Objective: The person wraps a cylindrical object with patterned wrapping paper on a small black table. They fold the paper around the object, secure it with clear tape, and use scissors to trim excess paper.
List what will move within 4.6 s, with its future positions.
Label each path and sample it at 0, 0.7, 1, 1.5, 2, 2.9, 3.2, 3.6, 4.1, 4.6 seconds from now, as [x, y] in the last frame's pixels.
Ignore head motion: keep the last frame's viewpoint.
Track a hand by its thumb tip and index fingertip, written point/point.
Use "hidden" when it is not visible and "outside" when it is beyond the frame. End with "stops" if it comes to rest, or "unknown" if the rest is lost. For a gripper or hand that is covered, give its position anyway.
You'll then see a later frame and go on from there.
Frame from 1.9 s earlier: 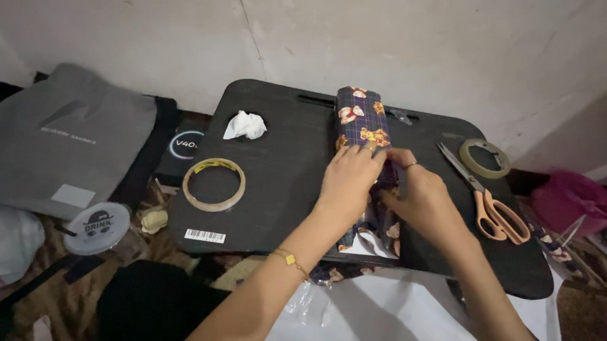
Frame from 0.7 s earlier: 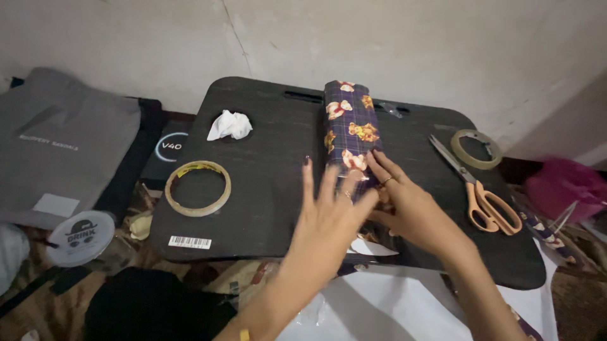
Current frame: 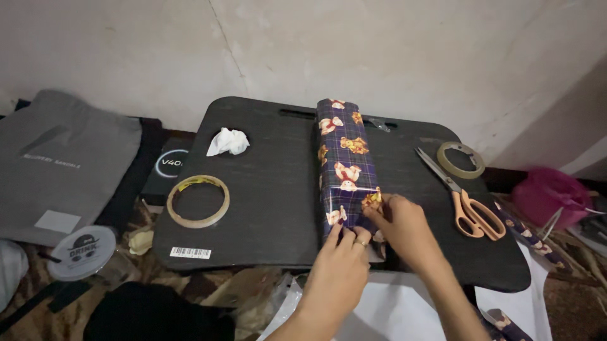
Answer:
left hand: [362, 269]/[358, 247] [361, 271]/[366, 235] [357, 277]/[360, 241] [370, 277]/[361, 240] [365, 266]/[360, 241] [360, 257]/[354, 248] [347, 252]/[357, 242] [353, 251]/[359, 243] [356, 262]/[366, 242] [356, 250]/[356, 246]
right hand: [366, 211]/[376, 209] [380, 239]/[392, 226] [379, 232]/[394, 225] [388, 235]/[397, 233] [379, 237]/[392, 224] [380, 247]/[382, 238] [391, 241]/[390, 231] [386, 249]/[374, 236] [394, 252]/[391, 235] [381, 266]/[382, 240]

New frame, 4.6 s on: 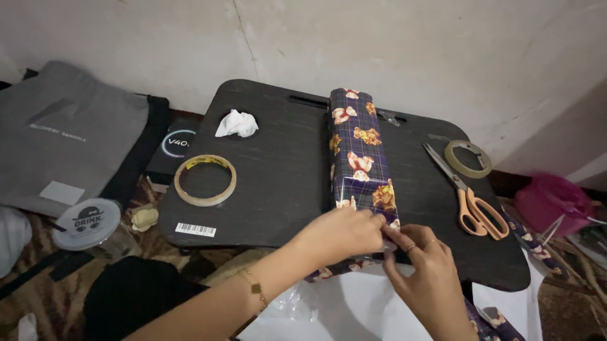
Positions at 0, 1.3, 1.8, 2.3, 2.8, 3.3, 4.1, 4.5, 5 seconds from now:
left hand: [364, 239]/[364, 235] [376, 221]/[379, 208] [377, 216]/[380, 209] [380, 219]/[383, 210] [377, 222]/[377, 211] [383, 234]/[389, 223] [378, 233]/[381, 231] [382, 254]/[388, 240] [377, 261]/[384, 245]
right hand: [388, 256]/[391, 231] [387, 231]/[399, 247] [387, 227]/[398, 234] [389, 243]/[394, 243] [389, 234]/[397, 240] [391, 247]/[406, 252] [393, 250]/[408, 252] [399, 249]/[413, 249] [400, 239]/[411, 245]

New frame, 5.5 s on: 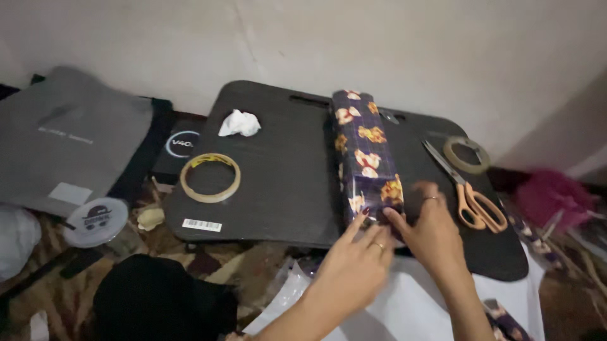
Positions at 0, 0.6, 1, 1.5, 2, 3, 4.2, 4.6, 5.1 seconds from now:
gift in teddy-bear plaid wrapping paper: [366, 162] [353, 149] [357, 153] [345, 153] [345, 154] [349, 159] [350, 160] [346, 163] [344, 161]
left hand: [385, 271]/[391, 235] [356, 183]/[344, 192] [358, 198]/[341, 199] [343, 211]/[329, 207] [323, 227]/[316, 194] [309, 216]/[320, 196] [305, 215]/[300, 205] [317, 228]/[293, 228] [303, 216]/[284, 220]
right hand: [390, 214]/[418, 191] [358, 183]/[348, 151] [356, 189]/[347, 148] [340, 182]/[336, 144] [339, 196]/[335, 150] [335, 195]/[333, 149] [322, 227]/[328, 146] [327, 216]/[322, 148] [322, 225]/[321, 144]

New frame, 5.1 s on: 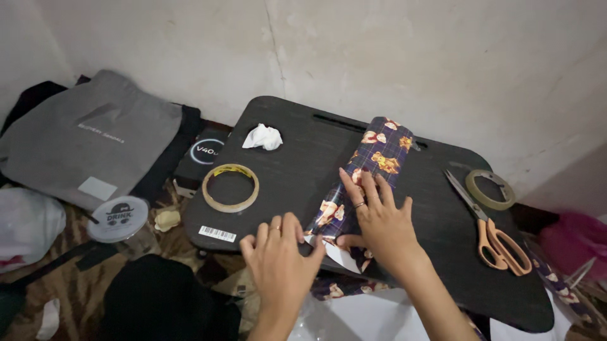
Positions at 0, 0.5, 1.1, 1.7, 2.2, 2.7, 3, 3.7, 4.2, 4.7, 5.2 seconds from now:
left hand: [318, 237]/[299, 240] [335, 286]/[342, 252] [340, 210]/[312, 202] [333, 214]/[311, 218] [325, 222]/[296, 224] [306, 233]/[290, 229] [322, 232]/[298, 231] [337, 218]/[307, 219] [338, 221]/[322, 215] [339, 221]/[322, 220] [338, 220]/[319, 223]
right hand: [336, 248]/[342, 168] [348, 251]/[342, 171] [349, 255]/[339, 173] [347, 252]/[340, 173] [349, 255]/[344, 173] [354, 257]/[349, 176] [354, 257]/[351, 176] [357, 256]/[345, 175] [342, 215]/[346, 174] [344, 212]/[346, 166] [340, 215]/[328, 166]

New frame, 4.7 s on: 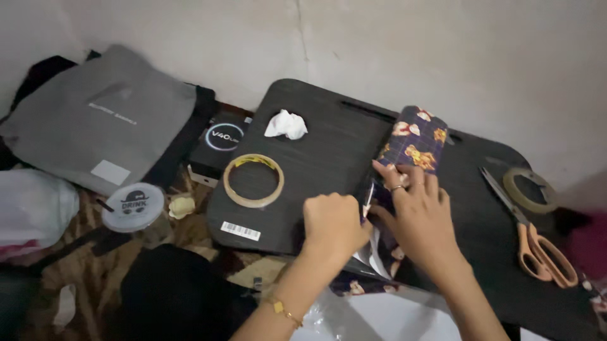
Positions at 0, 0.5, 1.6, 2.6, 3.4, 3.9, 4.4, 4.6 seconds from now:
gift in teddy-bear plaid wrapping paper: [400, 182] [401, 182] [404, 191] [407, 190] stops
clear tape roll: [530, 191] [530, 191] hidden [533, 190] [529, 170] [569, 153] [540, 184] [541, 194]
left hand: [369, 222]/[350, 219] [369, 221]/[347, 222] [373, 241]/[358, 232] [392, 302]/[397, 270] [454, 266]/[471, 237] [484, 171]/[466, 155] [465, 197]/[460, 208] [450, 195]/[449, 207]
right hand: [374, 213]/[379, 163] [371, 215]/[360, 162] [392, 286]/[386, 260] [541, 189]/[548, 184] [527, 160]/[544, 159] [570, 123]/[577, 133] [547, 159]/[556, 174] [547, 178]/[548, 184]

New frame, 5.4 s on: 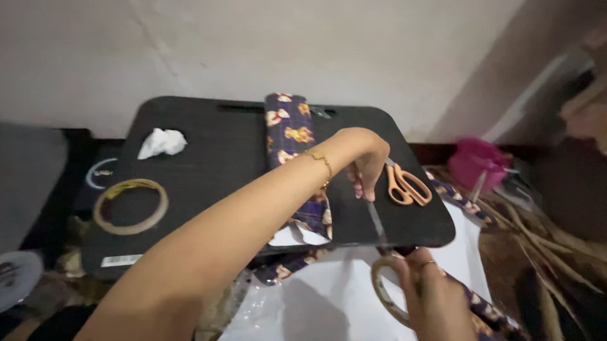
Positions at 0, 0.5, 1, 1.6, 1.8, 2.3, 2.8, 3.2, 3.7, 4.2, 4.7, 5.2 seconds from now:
clear tape roll: [394, 289] [373, 280] [367, 275] [359, 264] stops
scissors with peach handles: [396, 170] [396, 170] [396, 170] [396, 170] [396, 170] [414, 185] [482, 228] [442, 237] [426, 231] [427, 227] [419, 185] [362, 168]
strip of clear tape: hidden hidden hidden hidden hidden hidden hidden hidden hidden [365, 188] [368, 158] hidden
left hand: [368, 198]/[359, 191] [373, 195]/[367, 192] [375, 198]/[369, 195] [373, 196]/[372, 193] [373, 196]/[372, 193] [370, 194]/[372, 193] [366, 193]/[370, 190] [365, 190]/[373, 192] [367, 187]/[372, 187] [366, 178]/[368, 178] [361, 142]/[361, 134] [306, 204]/[302, 196]
right hand: [396, 266]/[410, 265] [375, 272]/[382, 270] [367, 267]/[372, 269] [391, 266]/[401, 258] [416, 203]/[422, 199] [423, 200]/[433, 210] [513, 268]/[497, 235] [476, 266]/[457, 234] [460, 254]/[444, 238] [454, 251]/[446, 237] [441, 208]/[443, 199] [384, 185]/[384, 166]

